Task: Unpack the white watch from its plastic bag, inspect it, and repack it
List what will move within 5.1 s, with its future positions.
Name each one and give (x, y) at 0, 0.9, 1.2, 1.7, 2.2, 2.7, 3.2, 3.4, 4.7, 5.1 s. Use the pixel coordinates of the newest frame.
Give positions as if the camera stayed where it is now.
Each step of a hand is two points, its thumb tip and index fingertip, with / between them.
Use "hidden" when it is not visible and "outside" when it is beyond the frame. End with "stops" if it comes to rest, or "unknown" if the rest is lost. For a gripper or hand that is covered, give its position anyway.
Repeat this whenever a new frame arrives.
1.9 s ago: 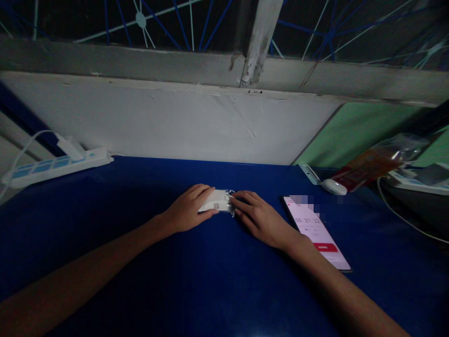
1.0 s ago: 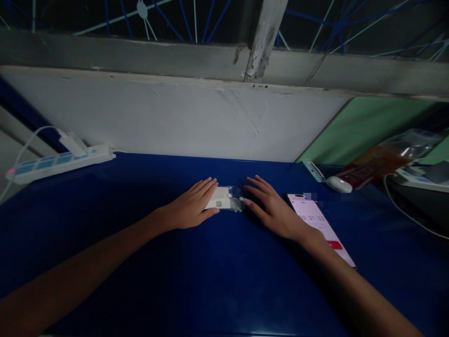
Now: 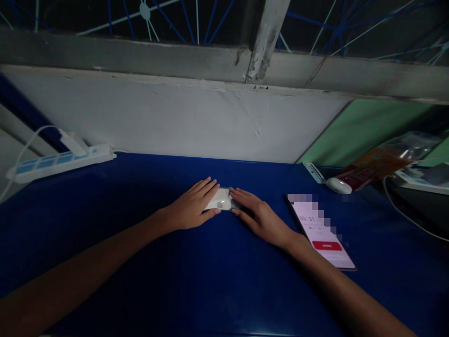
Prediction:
clear plastic bag with white card and round tag: (218, 198) (217, 199) (225, 193) (232, 200) (228, 206) (228, 206) (224, 198) stops
left hand: (219, 211)/(220, 187) (220, 211)/(221, 188) (221, 203)/(229, 186) (222, 210)/(216, 166) (220, 221)/(222, 187) (222, 229)/(224, 186) (211, 198)/(220, 185) (218, 211)/(221, 186) (217, 211)/(218, 184) (218, 205)/(218, 186)
right hand: (233, 212)/(226, 192) (225, 215)/(220, 197) (244, 192)/(236, 181) (246, 186)/(243, 183) (233, 220)/(231, 186) (234, 222)/(235, 185) (240, 199)/(244, 200) (236, 207)/(238, 197) (237, 220)/(235, 186) (243, 204)/(232, 192)

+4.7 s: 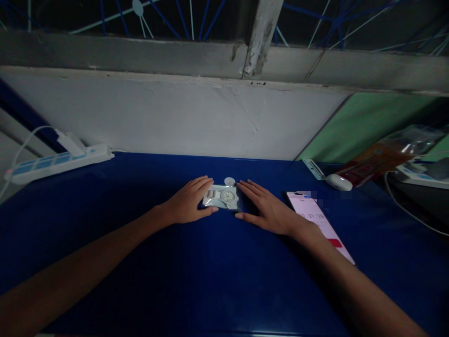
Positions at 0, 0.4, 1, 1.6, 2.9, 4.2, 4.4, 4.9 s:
white wristwatch: (227, 197) (228, 193) hidden hidden hidden (243, 196) (244, 197) (246, 191)
right hand: (236, 218)/(234, 184) (242, 201)/(231, 190) (241, 197)/(239, 176) (236, 210)/(239, 184) (247, 196)/(234, 186) (247, 201)/(243, 195) (247, 203)/(244, 192) (249, 193)/(244, 191)

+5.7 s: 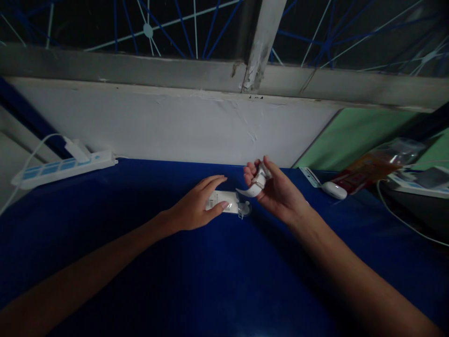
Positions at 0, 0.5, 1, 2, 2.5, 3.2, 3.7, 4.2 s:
white wristwatch: (259, 181) (232, 174) (231, 174) (235, 175) (235, 175) (246, 164) (226, 179) (231, 185)
left hand: (226, 203)/(230, 179) (239, 199)/(249, 209) (237, 198)/(246, 210) (236, 195)/(239, 198) (238, 205)/(247, 211) (211, 176)/(239, 196) (235, 195)/(241, 200) (239, 199)/(243, 211)
right hand: (260, 152)/(257, 161) (227, 157)/(213, 160) (235, 159)/(212, 165) (234, 155)/(226, 164) (224, 171)/(214, 165) (249, 146)/(246, 155) (218, 165)/(213, 176) (229, 158)/(215, 170)

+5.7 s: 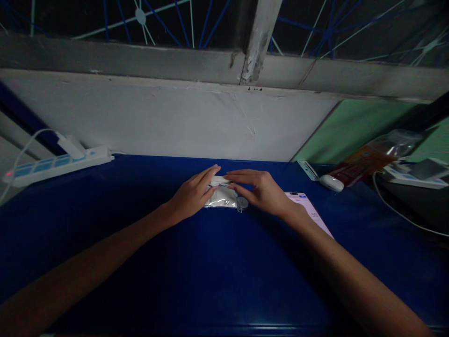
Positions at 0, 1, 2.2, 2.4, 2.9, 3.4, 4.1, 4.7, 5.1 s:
white wristwatch: (220, 180) (241, 195) hidden hidden hidden hidden hidden hidden hidden
left hand: (216, 188)/(221, 170) (215, 199)/(217, 185) (217, 206)/(219, 185) (218, 205)/(220, 186) (218, 204)/(218, 188) (217, 203)/(218, 186) (218, 206)/(219, 187) (216, 206)/(228, 192) (216, 206)/(227, 193)
right hand: (230, 185)/(220, 180) (247, 201)/(239, 195) (234, 216)/(229, 195) (231, 226)/(227, 206) (243, 203)/(241, 188) (241, 199)/(234, 180) (237, 202)/(227, 190) (237, 199)/(227, 190) (238, 197)/(229, 196)

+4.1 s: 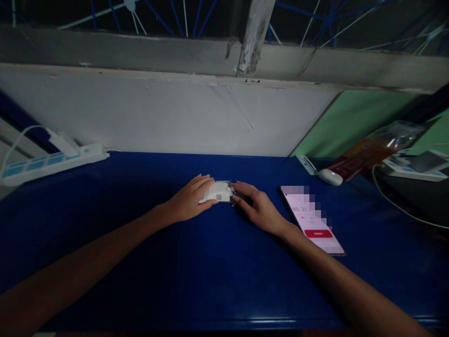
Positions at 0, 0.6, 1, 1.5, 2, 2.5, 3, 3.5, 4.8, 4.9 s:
clear plastic bag with white card and round tag: (216, 192) (216, 193) (216, 193) (215, 194) (215, 194) (214, 193) (217, 192) (222, 192) (223, 197) (223, 198)
left hand: (216, 202)/(217, 183) (214, 202)/(226, 189) (214, 203)/(225, 190) (215, 203)/(225, 189) (215, 203)/(225, 189) (214, 203)/(223, 187) (217, 204)/(221, 185) (214, 199)/(225, 185) (218, 215)/(222, 186) (218, 216)/(222, 185)
right hand: (235, 198)/(225, 186) (235, 195)/(225, 187) (236, 193)/(227, 192) (234, 197)/(226, 190) (233, 200)/(224, 191) (225, 204)/(222, 190) (227, 195)/(223, 195) (236, 192)/(231, 184) (228, 208)/(229, 178) (228, 208)/(228, 178)

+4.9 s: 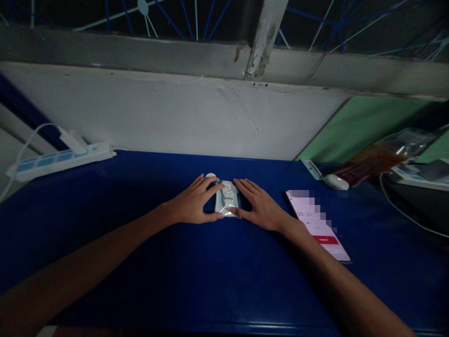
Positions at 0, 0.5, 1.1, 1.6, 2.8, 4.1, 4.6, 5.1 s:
clear plastic bag with white card and round tag: (227, 199) (225, 196) (227, 196) (226, 197) (223, 198) (219, 194) stops
white wristwatch: (227, 190) (230, 189) (236, 196) (233, 197) hidden hidden hidden hidden
left hand: (221, 217)/(226, 187) (215, 204)/(224, 182) (216, 208)/(221, 184) (216, 212)/(219, 185) (214, 209)/(219, 185) (212, 204)/(215, 180) (213, 203)/(218, 176) (218, 206)/(223, 184)
right hand: (231, 210)/(232, 180) (235, 201)/(237, 185) (239, 211)/(238, 182) (237, 213)/(235, 184) (239, 212)/(235, 184) (235, 193)/(223, 183) (241, 195)/(231, 191) (233, 202)/(230, 193)

